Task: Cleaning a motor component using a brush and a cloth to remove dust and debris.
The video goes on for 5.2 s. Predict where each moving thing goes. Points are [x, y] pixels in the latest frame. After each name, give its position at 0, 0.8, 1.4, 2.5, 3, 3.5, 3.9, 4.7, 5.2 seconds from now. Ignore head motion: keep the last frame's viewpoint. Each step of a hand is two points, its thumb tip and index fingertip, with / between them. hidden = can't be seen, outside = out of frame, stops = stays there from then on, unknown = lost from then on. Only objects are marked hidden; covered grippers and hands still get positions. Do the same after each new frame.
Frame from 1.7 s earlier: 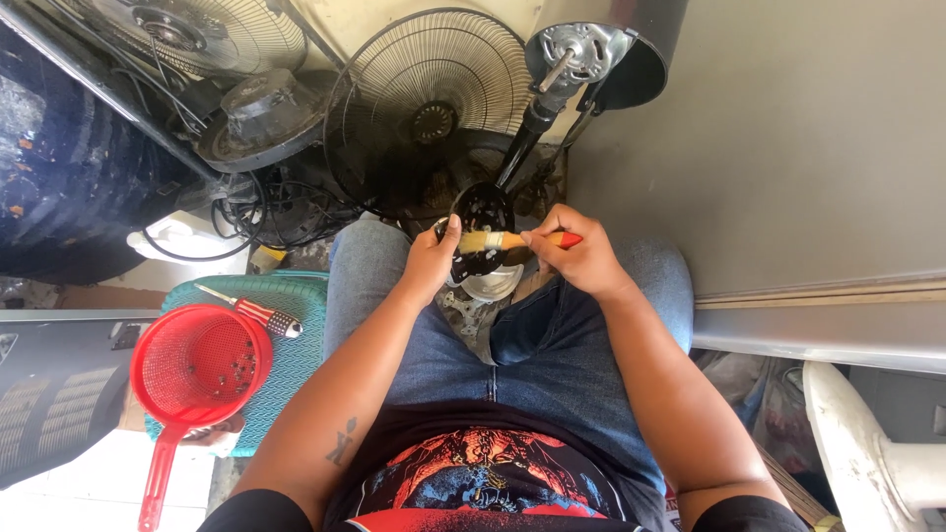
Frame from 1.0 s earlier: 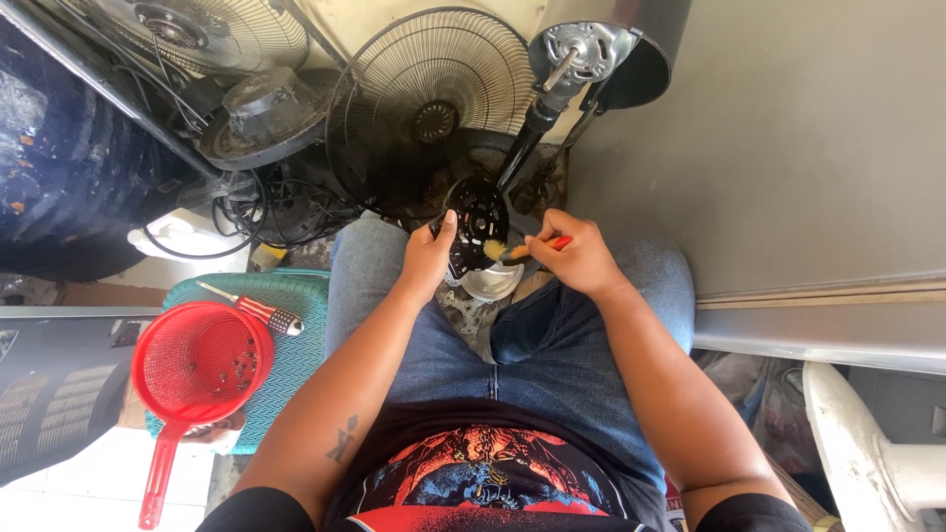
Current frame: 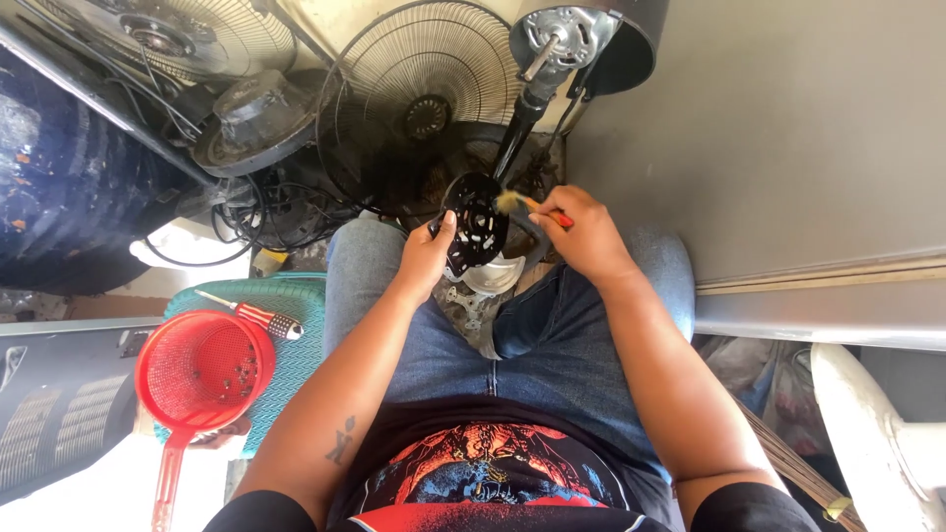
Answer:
black perforated motor cover: [475, 222] [458, 208] [479, 219] [455, 200] [460, 198] stops
paintbrush with red-tipped orange handle: [535, 208] [491, 229] [531, 227] [500, 277] [519, 236] [530, 205] [532, 204] [495, 223] [497, 222]
left hand: [450, 214]/[448, 252] [424, 201]/[435, 236] [450, 212]/[461, 243] [440, 200]/[449, 233] stops
right hand: [536, 222]/[542, 214] [528, 251]/[502, 230] [568, 233]/[556, 243] [536, 282]/[510, 273] [538, 250]/[531, 237] [537, 229]/[535, 221] [540, 225]/[532, 212] [515, 241]/[509, 224] [530, 235]/[523, 219]

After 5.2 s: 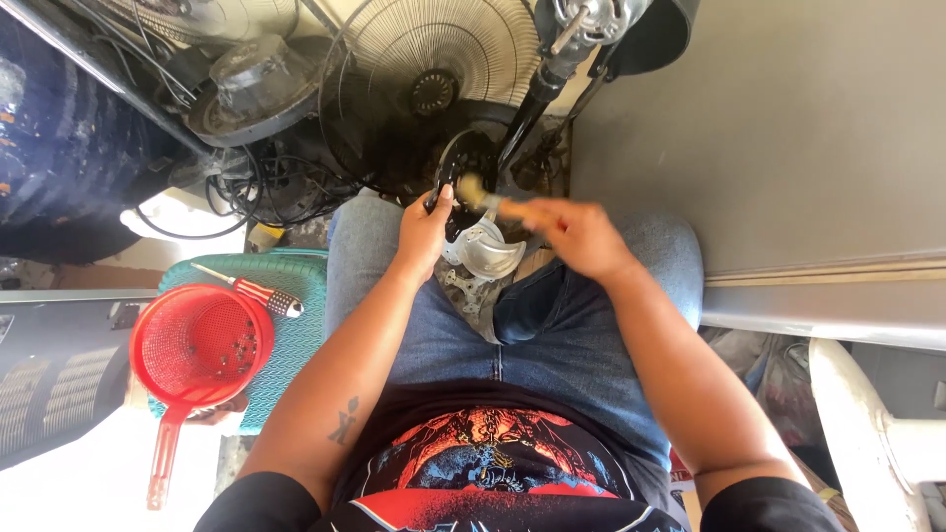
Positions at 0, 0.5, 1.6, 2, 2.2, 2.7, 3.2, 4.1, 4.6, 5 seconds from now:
black perforated motor cover: [469, 176] [470, 180] [471, 182] [469, 181] [470, 180] [469, 181] [473, 187] [473, 191] stops
paintbrush with red-tipped orange handle: [507, 205] [522, 192] [515, 211] [516, 210] [515, 212] [508, 218] [502, 238] [526, 199] [522, 195] [517, 200]
right hand: [540, 221]/[533, 204] [542, 211]/[539, 192] [531, 225]/[527, 209] [536, 218]/[530, 205] [535, 222]/[530, 206] [526, 232]/[520, 213] [505, 247]/[498, 229] [545, 191]/[537, 190] [536, 195]/[533, 189] [518, 217]/[516, 202]

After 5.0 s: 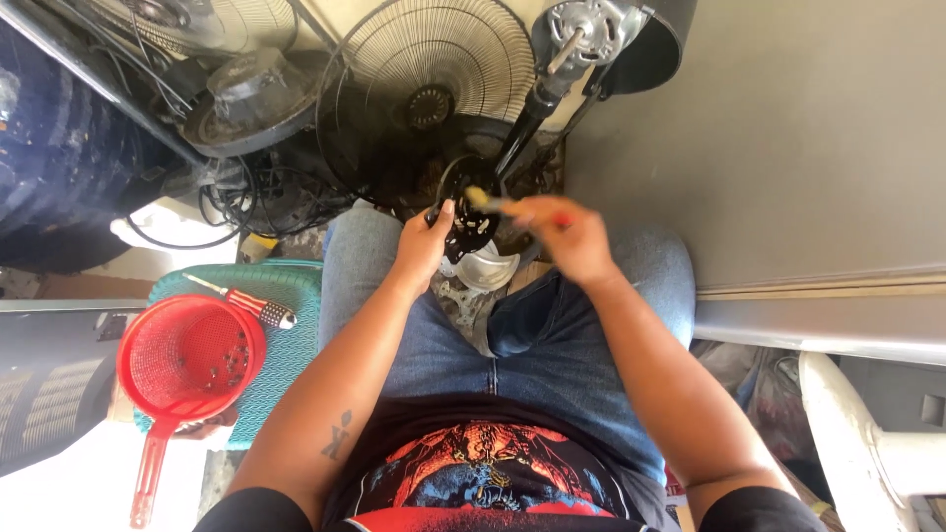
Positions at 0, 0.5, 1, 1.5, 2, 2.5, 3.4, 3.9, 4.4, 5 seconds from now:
black perforated motor cover: [469, 205] [477, 208] [478, 207] [476, 211] [478, 208] [474, 210] [472, 205] [466, 186] [464, 182] [471, 198]
paintbrush with red-tipped orange handle: [516, 208] [521, 191] [534, 187] [514, 204] [507, 215] [517, 195] [515, 204] [496, 226] [507, 219] [556, 185]
left hand: [450, 196]/[446, 236] [449, 199]/[450, 237] [452, 203]/[452, 241] [457, 203]/[456, 239] [456, 201]/[456, 235] [456, 201]/[456, 235] [451, 201]/[455, 231] [443, 191]/[446, 221] [434, 183]/[448, 197] [443, 191]/[453, 206]
right hand: [517, 226]/[515, 210] [536, 199]/[537, 188] [535, 200]/[533, 192] [524, 212]/[519, 203] [517, 213]/[512, 202] [537, 195]/[535, 186] [538, 200]/[531, 195] [503, 233]/[496, 230] [514, 216]/[514, 226] [571, 190]/[565, 185]

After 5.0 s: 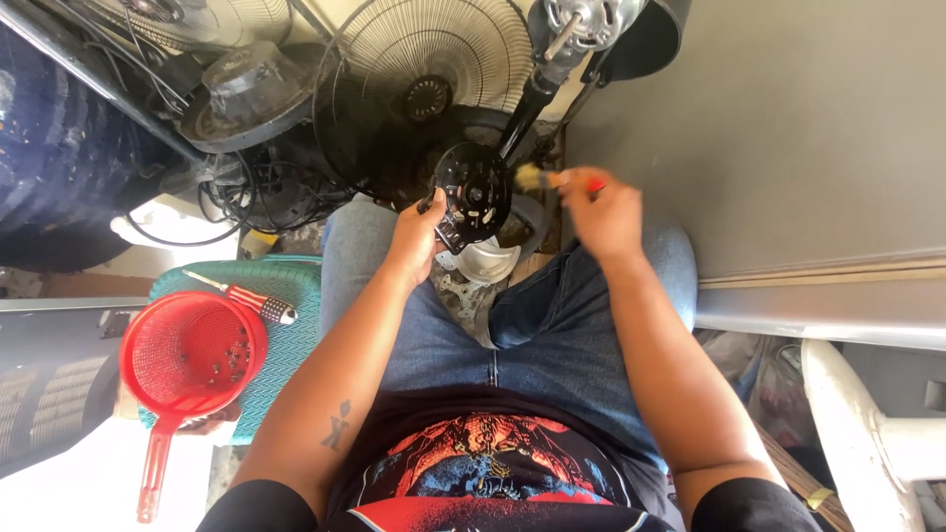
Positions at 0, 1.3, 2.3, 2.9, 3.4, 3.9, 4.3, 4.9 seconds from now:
black perforated motor cover: [471, 194] [473, 197] [474, 193] [478, 205] [480, 208] [483, 209] [481, 208] [477, 203]
paintbrush with red-tipped orange handle: [557, 180] [528, 205] [509, 222] [518, 194] [532, 175] [527, 173] [528, 184] [538, 183]
right hand: [573, 184]/[566, 180] [550, 193]/[530, 204] [520, 210]/[509, 217] [529, 193]/[525, 184] [539, 180]/[535, 174] [518, 190]/[514, 189] [535, 187]/[531, 182] [539, 189]/[533, 183]

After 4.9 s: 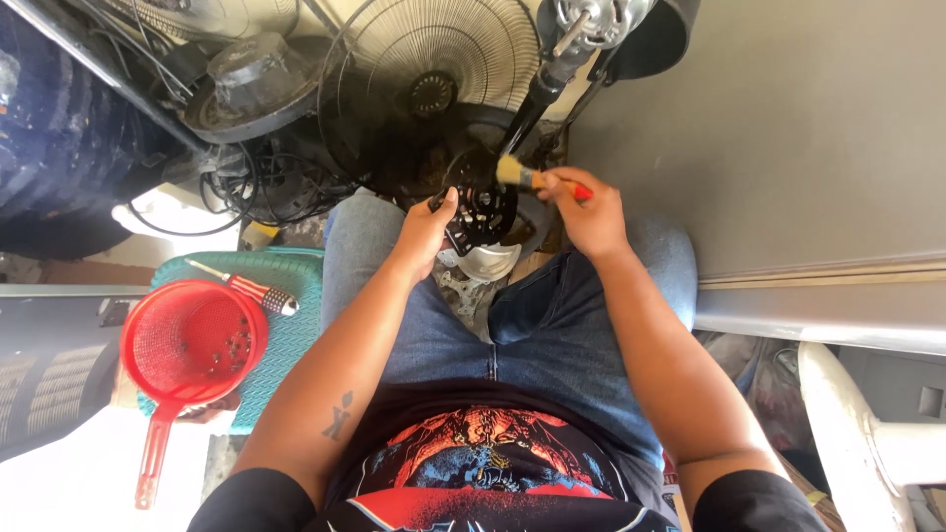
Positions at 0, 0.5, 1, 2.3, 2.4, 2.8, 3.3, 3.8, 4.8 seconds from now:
paintbrush with red-tipped orange handle: [542, 180] [504, 220] [515, 197] [507, 223] [521, 192] [522, 205] [544, 210] [519, 222] [512, 215]
right hand: [543, 187]/[538, 181] [515, 219]/[506, 223] [523, 202]/[520, 198] [510, 223]/[500, 219] [520, 208]/[515, 218] [534, 202]/[526, 195] [548, 220]/[529, 220] [523, 213]/[513, 210] [518, 227]/[501, 223]

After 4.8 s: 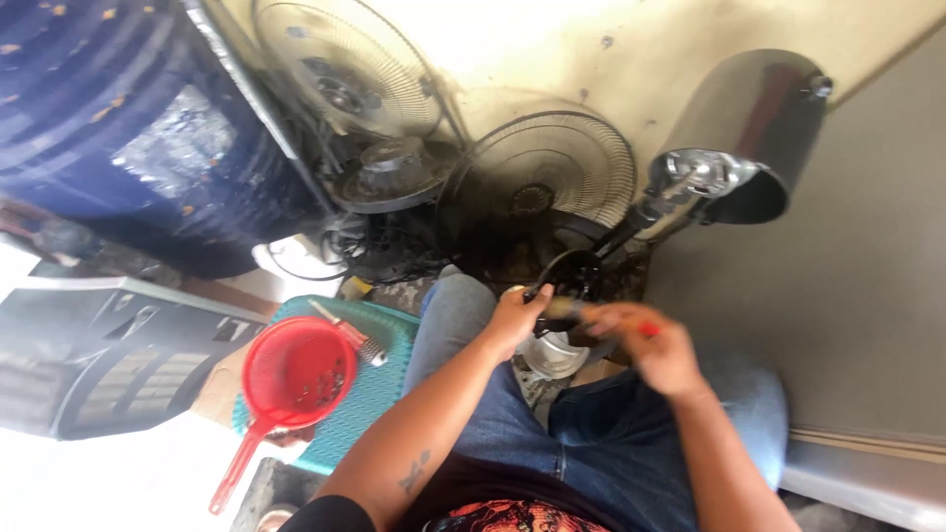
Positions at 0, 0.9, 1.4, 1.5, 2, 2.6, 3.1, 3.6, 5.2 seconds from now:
paintbrush with red-tipped orange handle: [596, 315] [595, 307] [615, 292] [596, 303] [613, 292] [609, 304] [631, 288] [585, 333] [617, 321]
left hand: [549, 290]/[548, 309] [541, 285]/[546, 303] [537, 286]/[540, 300] [538, 285]/[540, 302] [542, 291]/[539, 296] [547, 292]/[544, 304] [541, 289]/[544, 311] [537, 282]/[539, 293] unknown
right hand: [599, 327]/[584, 321] [603, 310]/[596, 308] [621, 293]/[617, 286] [600, 307]/[591, 296] [622, 296]/[620, 287] [623, 300]/[619, 317] [631, 302]/[618, 307] [581, 324]/[570, 329] [617, 316]/[611, 313]

